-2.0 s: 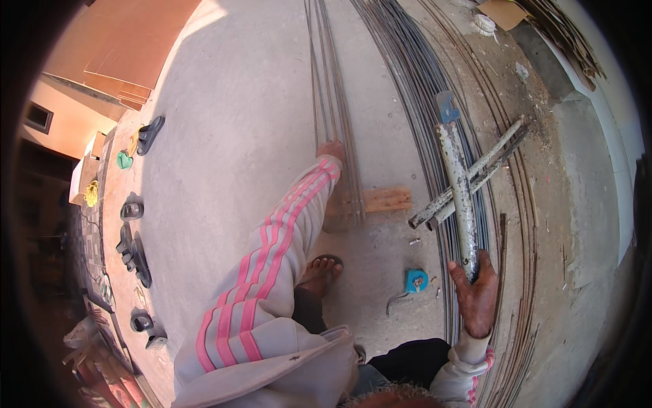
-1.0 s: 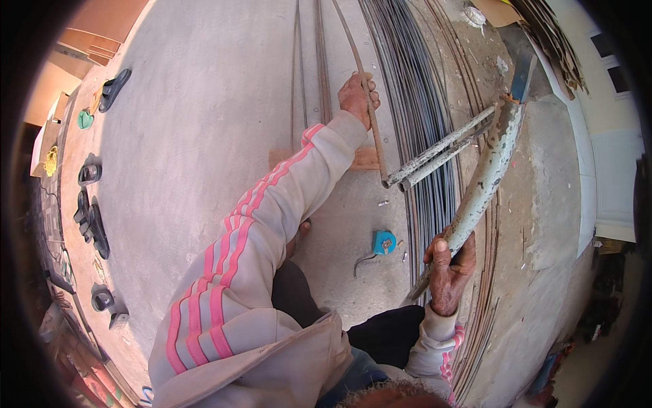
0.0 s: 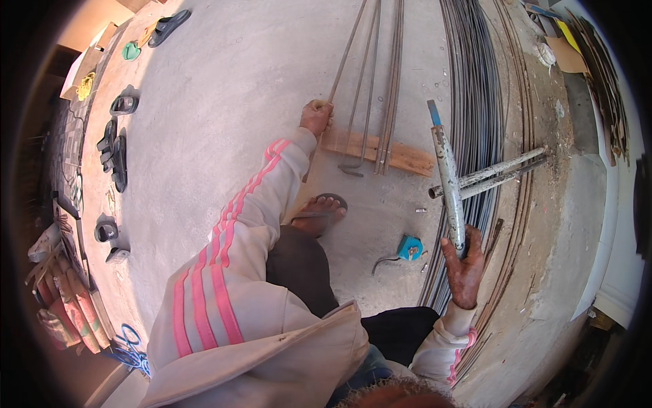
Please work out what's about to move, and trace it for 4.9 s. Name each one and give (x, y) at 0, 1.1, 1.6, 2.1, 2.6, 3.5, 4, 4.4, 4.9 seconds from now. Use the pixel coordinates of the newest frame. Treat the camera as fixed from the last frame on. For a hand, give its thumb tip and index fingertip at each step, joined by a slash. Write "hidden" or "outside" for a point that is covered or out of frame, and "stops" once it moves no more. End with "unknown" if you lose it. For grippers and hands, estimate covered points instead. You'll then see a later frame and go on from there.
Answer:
rusty rebar rod: (343, 59) (309, 93) (302, 99) (306, 105) (296, 94) (341, 16) (341, 16) (341, 16) (312, 77)
rebar bender with chipped white handle and blue head: (450, 194) (373, 185) (367, 173) (370, 154) (369, 156) (349, 192) (235, 129) (177, 148) (167, 67)
left hand: (331, 105)/(334, 106) (300, 127)/(297, 131) (299, 135)/(295, 140) (304, 140)/(301, 144) (292, 143)/(288, 148) (148, 214)/(149, 217) (242, 2)/(240, 6) (301, 35)/(306, 37) (316, 69)/(321, 70)
right hand: (447, 239)/(458, 230) (375, 199)/(378, 211) (358, 148)/(351, 168) (351, 121)/(344, 145) (351, 136)/(357, 154) (352, 225)/(340, 237) (198, 130)/(201, 152) (101, 145)/(114, 161) (128, 5)/(128, 20)

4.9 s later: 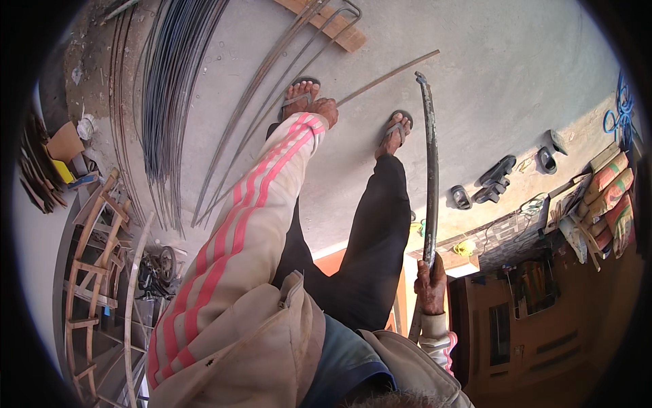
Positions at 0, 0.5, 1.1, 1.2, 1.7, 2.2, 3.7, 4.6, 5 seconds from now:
rusty rebar rod: (337, 104) (337, 94) (342, 101) (342, 100) (343, 99) (346, 100) (317, 127) stops
rebar bender with chipped white handle and blue head: (432, 194) (364, 192) (367, 197) (373, 201) (366, 191) (373, 198) (333, 174) (394, 211) (440, 222)
left hand: (332, 109)/(327, 105) (332, 103)/(329, 97) (338, 109)/(336, 103) (336, 109)/(335, 103) (337, 107)/(335, 102) (338, 107)/(336, 103) (319, 180)/(307, 167) (339, 161)/(324, 151) (111, 125)/(117, 129)
right hand: (423, 262)/(427, 251) (350, 261)/(353, 253) (358, 263)/(354, 255) (367, 266)/(362, 257) (354, 259)/(352, 253) (365, 262)/(360, 256) (281, 269)/(284, 264) (385, 277)/(395, 270) (424, 288)/(434, 286)

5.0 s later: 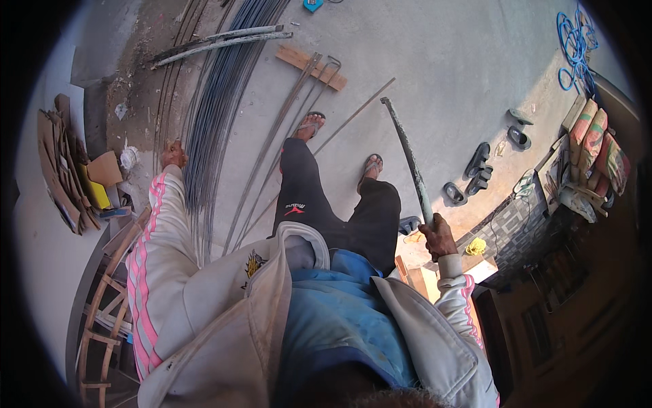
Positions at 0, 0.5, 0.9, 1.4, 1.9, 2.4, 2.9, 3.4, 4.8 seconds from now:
rusty rebar rod: (326, 141) (326, 141) (326, 141) (330, 140) (289, 144) (271, 152) (225, 165) (196, 169) (155, 132)
rebar bender with chipped white handle and blue head: (415, 173) (450, 104) (453, 87) (443, 84) (416, 17) outside (351, 33) (298, 41) (257, 126)
left hand: (180, 139)/(182, 144) (325, 157)/(325, 162) (381, 100)/(385, 107) (378, 99)/(381, 98) (318, 101)/(320, 90) (279, 116)/(283, 106) (222, 132)/(223, 124) (184, 175)/(183, 163) (210, 259)/(199, 251)
right hand: (420, 226)/(428, 224) (489, 158)/(493, 146) (499, 136)/(505, 134) (450, 89)/(458, 97) (460, 74)/(463, 63) (447, 34)/(447, 26) (393, 34)/(397, 24) (352, 43)/(356, 31) (305, 68)/(306, 62)

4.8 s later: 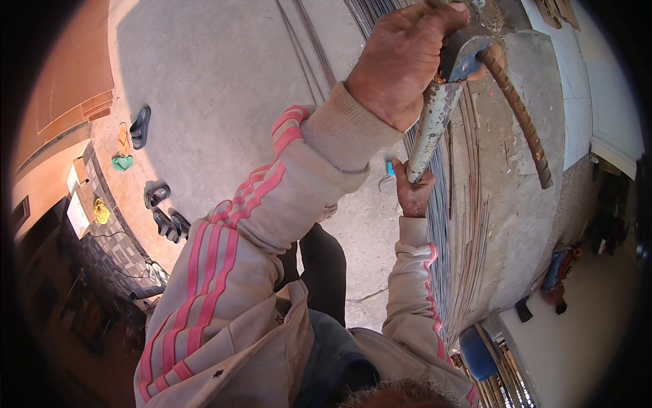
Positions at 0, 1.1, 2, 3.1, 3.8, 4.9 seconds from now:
rusty rebar rod: (499, 76) (399, 63) (323, 83) (305, 64) (361, 92) (280, 70)
rebar bender with chipped white handle and blue head: (428, 138) (398, 154) (354, 167) (343, 170) (385, 171) (360, 184)
left hand: (449, 2)/(479, 27) (428, 78)/(428, 90) (375, 118)/(367, 120) (364, 116)/(358, 112) (406, 126)/(402, 136) (328, 112)/(325, 114)
right hand: (394, 163)/(397, 167) (366, 173)/(369, 177) (342, 172)/(345, 173) (346, 195)/(353, 192) (364, 172)/(370, 167) (425, 191)/(426, 191)

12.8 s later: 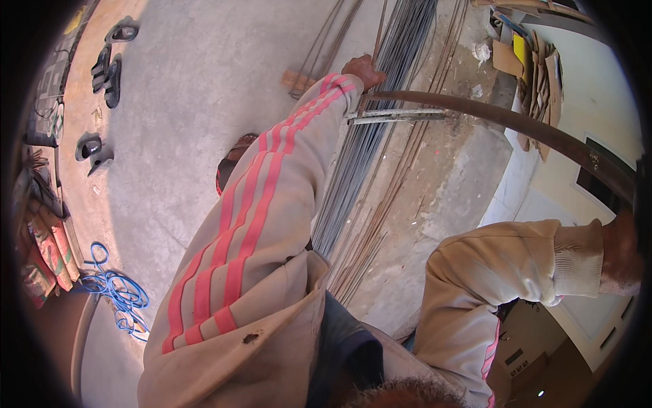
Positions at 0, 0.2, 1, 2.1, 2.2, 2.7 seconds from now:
rusty rebar rod: (379, 36) (384, 36) (383, 32) (389, 64) (390, 64) (385, 60)
rusty brown rebar bender: hidden (495, 173) (445, 227) (436, 213) (440, 213) (446, 200)
left hand: (381, 75)/(368, 65) (386, 76)/(373, 66) (388, 69)/(373, 56) (395, 104)/(386, 100) (399, 105)/(389, 101) (393, 98)/(383, 92)

